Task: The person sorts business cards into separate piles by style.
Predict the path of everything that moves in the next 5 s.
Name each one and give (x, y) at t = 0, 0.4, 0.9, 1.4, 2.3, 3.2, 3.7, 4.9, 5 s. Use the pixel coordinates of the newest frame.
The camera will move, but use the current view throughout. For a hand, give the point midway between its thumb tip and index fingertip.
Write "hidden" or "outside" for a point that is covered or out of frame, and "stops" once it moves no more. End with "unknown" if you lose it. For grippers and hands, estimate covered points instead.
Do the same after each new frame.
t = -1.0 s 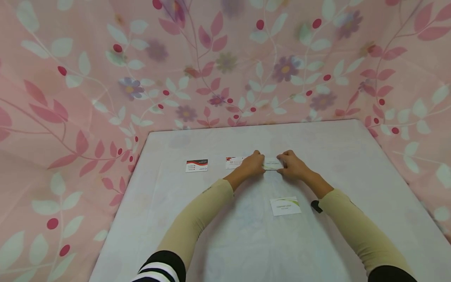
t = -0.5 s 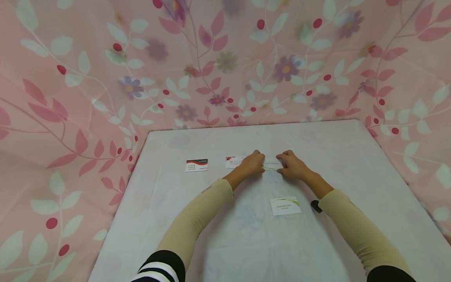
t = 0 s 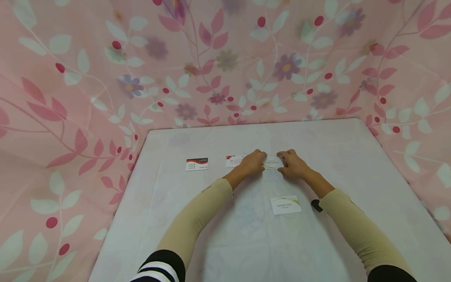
white business card with green swoosh: (285, 204) (285, 204) (285, 204) (285, 204) (285, 204) (285, 201) (282, 199) (278, 193) (278, 193)
left hand: (265, 162) (265, 162) (270, 167) (274, 192) (276, 207) (276, 204) (273, 201) (268, 196) (268, 196)
right hand: (277, 162) (277, 161) (281, 164) (284, 186) (290, 206) (290, 195) (286, 195) stops

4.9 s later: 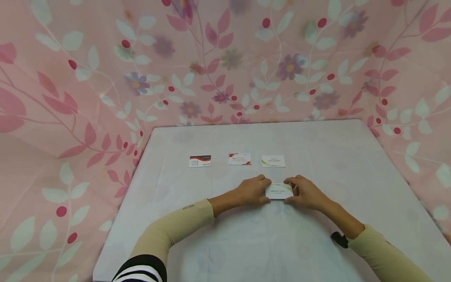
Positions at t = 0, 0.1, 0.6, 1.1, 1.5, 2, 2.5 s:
white business card with green swoosh: (279, 191) (279, 191) (278, 185) (276, 170) (276, 160) stops
left hand: (270, 194) (270, 193) (267, 187) (265, 173) (266, 163) stops
right hand: (284, 194) (284, 193) (283, 188) (281, 173) (280, 161) stops

